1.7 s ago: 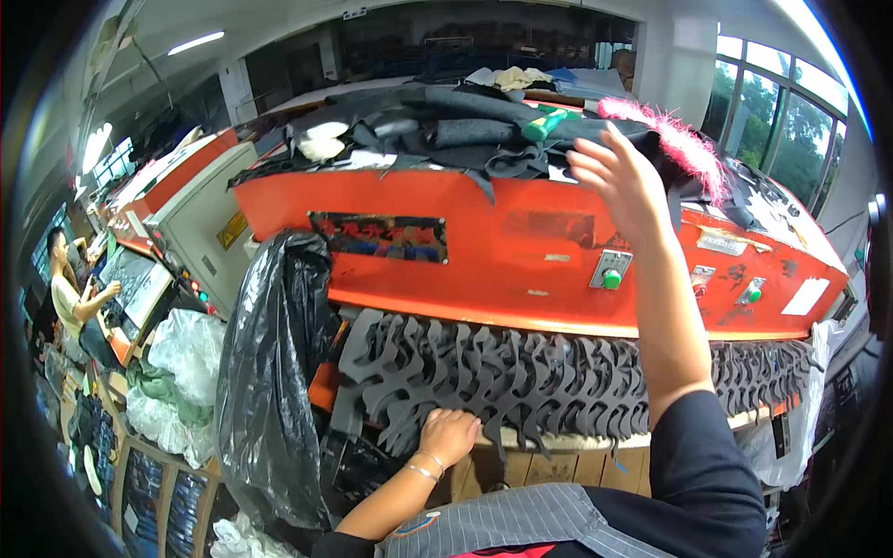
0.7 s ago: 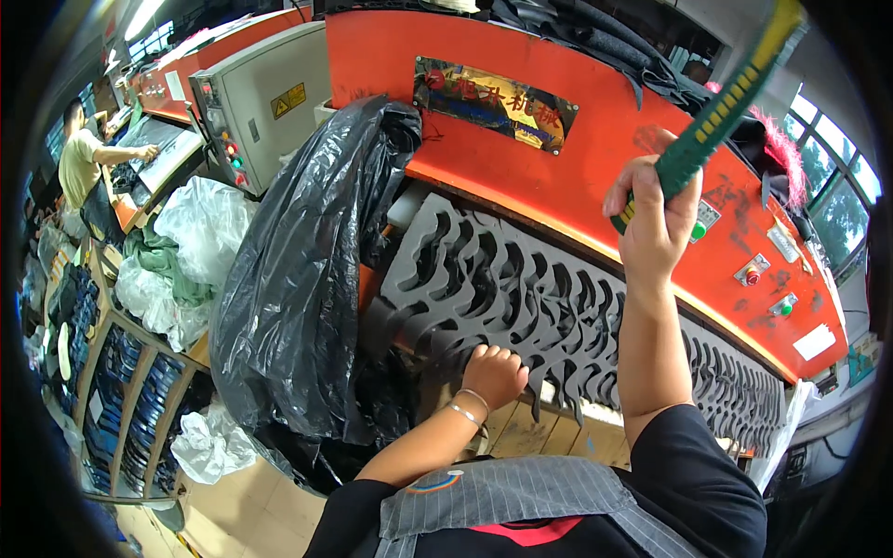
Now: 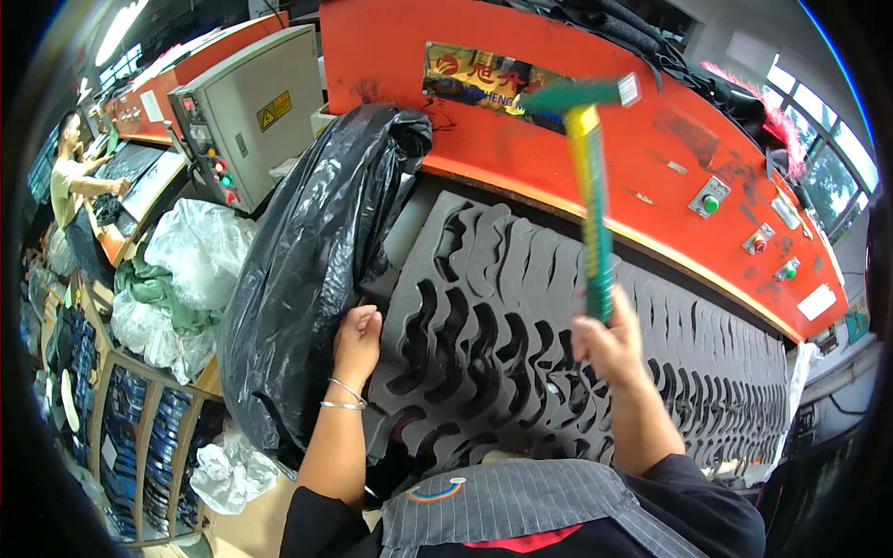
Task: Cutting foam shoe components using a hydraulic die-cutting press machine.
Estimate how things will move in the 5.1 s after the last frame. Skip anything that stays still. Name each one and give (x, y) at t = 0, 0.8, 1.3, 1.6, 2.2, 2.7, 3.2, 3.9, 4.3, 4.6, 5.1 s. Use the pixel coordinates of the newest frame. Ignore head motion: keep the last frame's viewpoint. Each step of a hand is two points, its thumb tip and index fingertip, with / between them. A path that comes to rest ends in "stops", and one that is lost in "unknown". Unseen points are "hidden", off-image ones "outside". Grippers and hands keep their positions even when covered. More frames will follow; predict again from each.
green and yellow hammer: (592, 188) (684, 71) stops
layered gray foam sheet with cutouts: (579, 349) (583, 354) (631, 351) (654, 353) (698, 361) (715, 376) (714, 366) (634, 377) stops
black metal cutting die: hidden hidden hidden hidden hidden hidden hidden (265, 304) (564, 425) (625, 472) (665, 474)
bunch of gray foam pieces: hidden hidden hidden hidden hidden hidden hidden (240, 278) (506, 417) (591, 480) (629, 480)
left hand: (375, 313)/(375, 311) (434, 287)/(439, 280) (475, 255)/(476, 246) (541, 244)/(539, 233) (624, 274)/(619, 258) (680, 268)/(672, 244) (688, 253)/(675, 228) (322, 333)/(239, 301) (563, 486)/(477, 452) (616, 507)/(607, 475) (608, 512)/(605, 482)
right hand: (575, 316)/(584, 296) (601, 183)/(577, 192) (530, 287)/(529, 281) (533, 277)/(528, 272) (544, 269)/(544, 259) (547, 277)/(545, 269) (556, 281)/(553, 275) (542, 316)/(539, 308) (537, 485)/(558, 418) (604, 519)/(613, 487) (659, 506)/(664, 486)

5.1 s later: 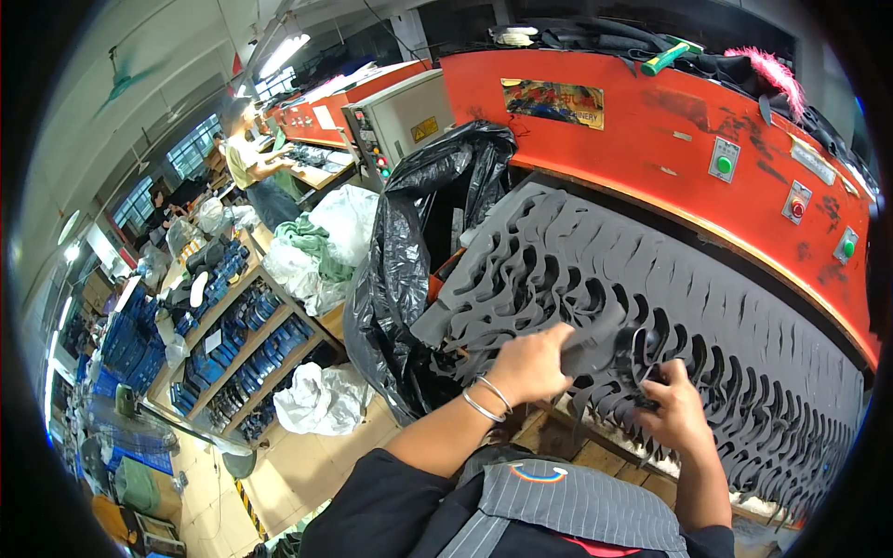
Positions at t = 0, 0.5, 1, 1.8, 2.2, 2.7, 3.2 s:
black metal cutting die: (642, 365) (671, 368) hidden hidden hidden hidden hidden
bunch of gray foam pieces: (593, 342) (616, 284) (621, 195) (600, 207) (606, 207) (642, 204) (594, 200)
left hand: (570, 377)/(568, 332) (615, 328)/(622, 294) (539, 185)/(535, 182) (550, 206)/(546, 208) (564, 201)/(538, 199) (564, 190)/(553, 209) (547, 190)/(541, 181)
right hand: (636, 417)/(642, 385) (594, 361)/(609, 308) (604, 203)/(611, 203) (584, 200)/(589, 213) (585, 203)/(600, 223) (636, 197)/(636, 197) (580, 195)/(591, 211)

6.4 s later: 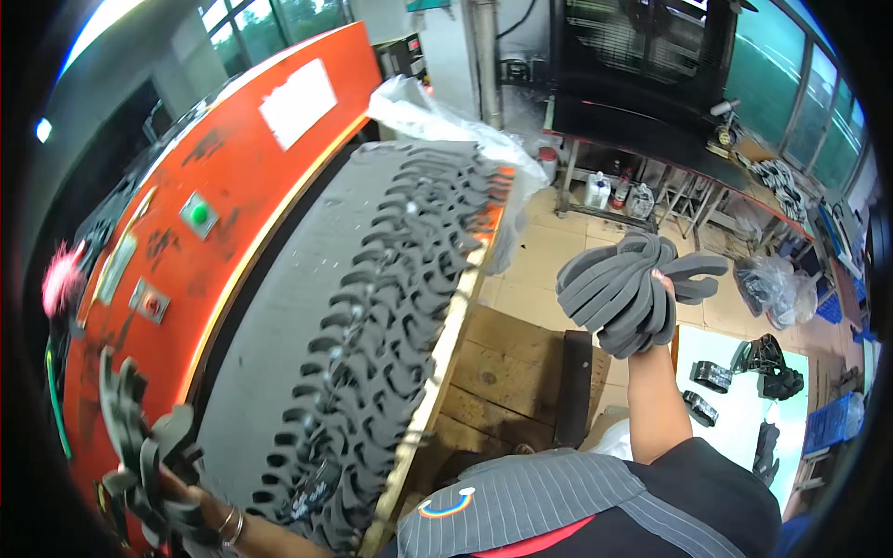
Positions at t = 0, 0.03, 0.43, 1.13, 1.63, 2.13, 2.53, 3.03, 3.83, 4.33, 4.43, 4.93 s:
bunch of gray foam pieces: (631, 290) (636, 277) (623, 165) (478, 110) (445, 137) hidden hidden hidden hidden hidden hidden hidden
bunch of gray foam pieces: (151, 446) (154, 421) (307, 149) (425, 123) hidden hidden hidden hidden hidden hidden hidden hidden
bunch of gray foam pieces: hidden hidden hidden hidden hidden hidden (378, 142) (392, 152) (373, 169) (378, 165) (386, 157) (367, 181)
bunch of gray foam pieces: hidden hidden hidden hidden hidden hidden hidden hidden (354, 195) (344, 204) (349, 202) (341, 225)
large clear plastic bag: (453, 137) (453, 137) (453, 137) (429, 122) (441, 112) (449, 104) stops
left hand: (155, 480)/(142, 477) (156, 450)/(140, 447) (305, 148)/(298, 137) (434, 116)/(426, 134) (481, 134)/(470, 147) (394, 147)/(384, 152) (345, 213)/(328, 224) (338, 206)/(325, 235) (348, 191)/(336, 190) (349, 188)/(334, 212) (353, 191)/(340, 215) (360, 204)/(350, 225)
right hand: (657, 272)/(631, 246) (662, 261)/(637, 235) (642, 153)/(628, 139) (489, 95)/(473, 100) (452, 145)/(456, 140) (456, 89)/(449, 88) (378, 149)/(379, 145) (376, 152)/(379, 161) (363, 167)/(369, 171) (367, 163)/(371, 172) (373, 153)/(375, 160) (353, 177)/(357, 186)

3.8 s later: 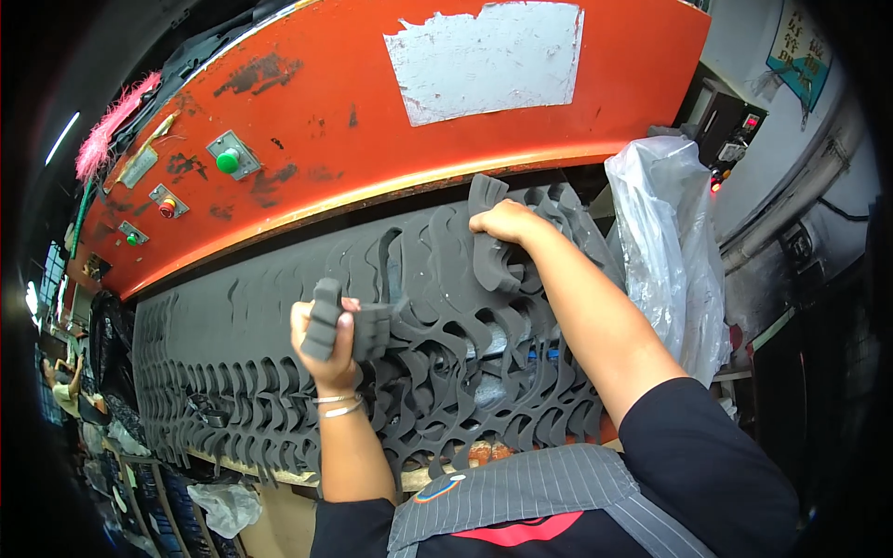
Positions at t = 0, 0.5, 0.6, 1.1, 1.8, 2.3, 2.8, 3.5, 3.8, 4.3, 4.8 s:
bunch of gray foam pieces: (491, 234) (503, 234) (519, 238) (457, 252) (449, 251) (469, 236) hidden hidden hidden hidden hidden
bunch of gray foam pieces: (346, 324) (415, 242) (426, 243) (398, 256) (253, 442) (364, 435) (728, 211) hidden hidden hidden hidden
bunch of gray foam pieces: hidden hidden hidden hidden hidden hidden hidden hidden hidden (453, 263) (479, 272)
left hand: (352, 305)/(335, 293) (435, 234)/(403, 236) (438, 239)/(409, 243) (433, 258)/(417, 256) (224, 465)/(237, 420) (377, 353)/(452, 279) (720, 193)/(721, 170) (469, 222)/(461, 215) (305, 296)/(289, 297) (313, 289)/(299, 298) (315, 284)/(311, 279)
right hand: (473, 227)/(492, 224) (489, 223)/(490, 230) (507, 219)/(507, 225) (439, 236)/(447, 239) (426, 236)/(450, 229) (465, 201)/(466, 188) (677, 212)/(694, 194) (694, 242)/(687, 222) (464, 265)/(458, 221) (439, 268)/(471, 226) (468, 267)/(491, 218)

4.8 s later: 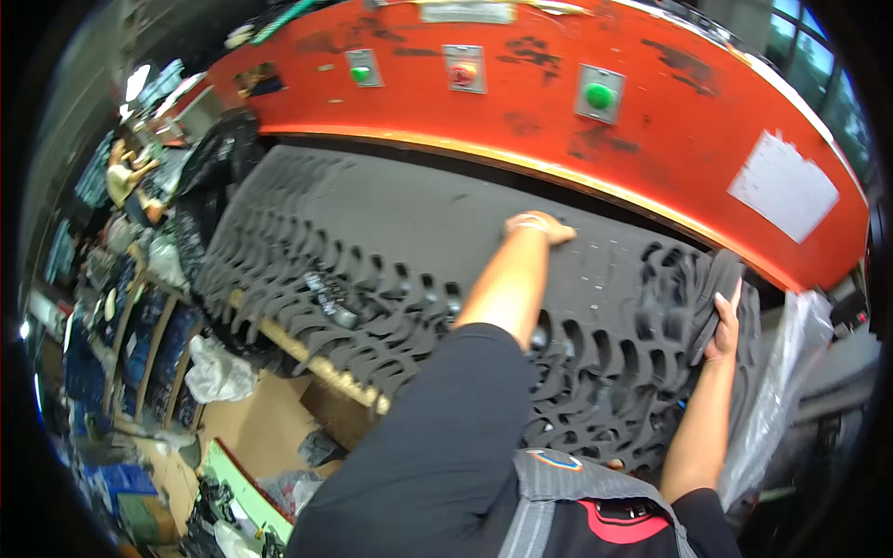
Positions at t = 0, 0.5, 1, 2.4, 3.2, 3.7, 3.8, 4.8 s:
bunch of gray foam pieces: (712, 304) (614, 264) (604, 271) (592, 223) (765, 427) hidden hidden hidden
bunch of gray foam pieces: hidden (518, 227) (564, 236) (560, 314) (757, 353) hidden hidden hidden
large clear plastic bag: (781, 384) (781, 384) (781, 384) (781, 384) (753, 352) (770, 390) (785, 396) (754, 386)
left hand: (567, 234)/(546, 226) (528, 228)/(519, 209) (581, 245)/(565, 228) (661, 278)/(660, 277) (782, 329)/(758, 301) (753, 458)/(737, 442) (743, 459)/(731, 445) (325, 171)/(320, 176)
right hand: (720, 297)/(730, 271) (606, 246)/(628, 245) (591, 245)/(588, 248) (582, 205)/(579, 196) (782, 429)/(780, 420) (768, 387)/(769, 394) (805, 366)/(805, 368) (491, 211)/(499, 230)

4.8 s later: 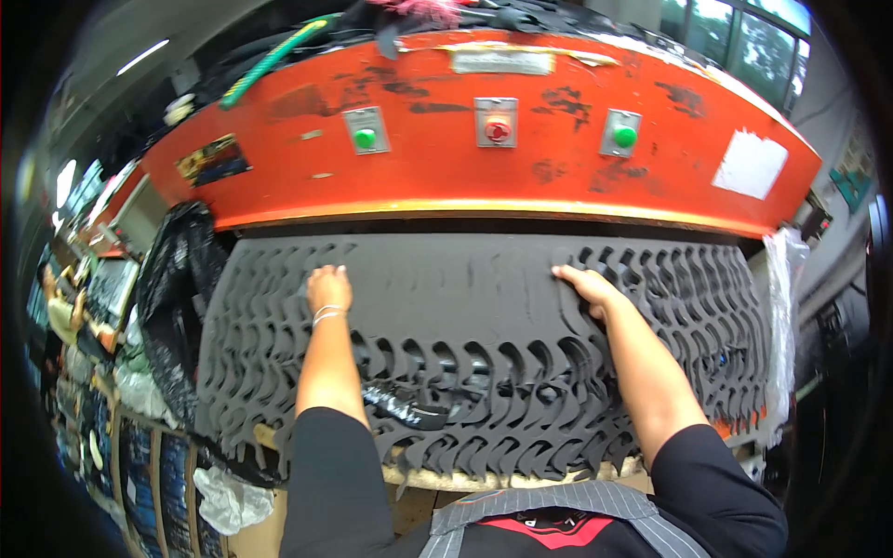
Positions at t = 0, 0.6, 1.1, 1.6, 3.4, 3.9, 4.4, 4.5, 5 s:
bunch of gray foam pieces: (575, 300) (524, 278) (510, 270) (531, 283) (732, 351) (796, 410) (775, 348) hidden hidden
bunch of gray foam pieces: hidden (320, 264) (222, 278) (364, 259) (477, 246) (780, 295) hidden hidden hidden
large clear plastic bag: (781, 328) (781, 328) (781, 328) (781, 328) (781, 328) (797, 299) stops
left hand: (341, 267)/(333, 273) (344, 264)/(333, 271) (214, 282)/(228, 260) (384, 257)/(360, 250) (413, 291)/(427, 253) (791, 293)/(768, 270) (762, 386)/(760, 375) (757, 393)/(756, 383) (417, 251)/(409, 244)
right hand: (555, 270)/(557, 284) (512, 261)/(531, 259) (485, 259)/(511, 267) (518, 263)/(520, 269) (728, 280)/(719, 265) (817, 397)/(813, 380) (784, 345)/(778, 346) (781, 340)/(772, 344) (710, 229)/(708, 216)

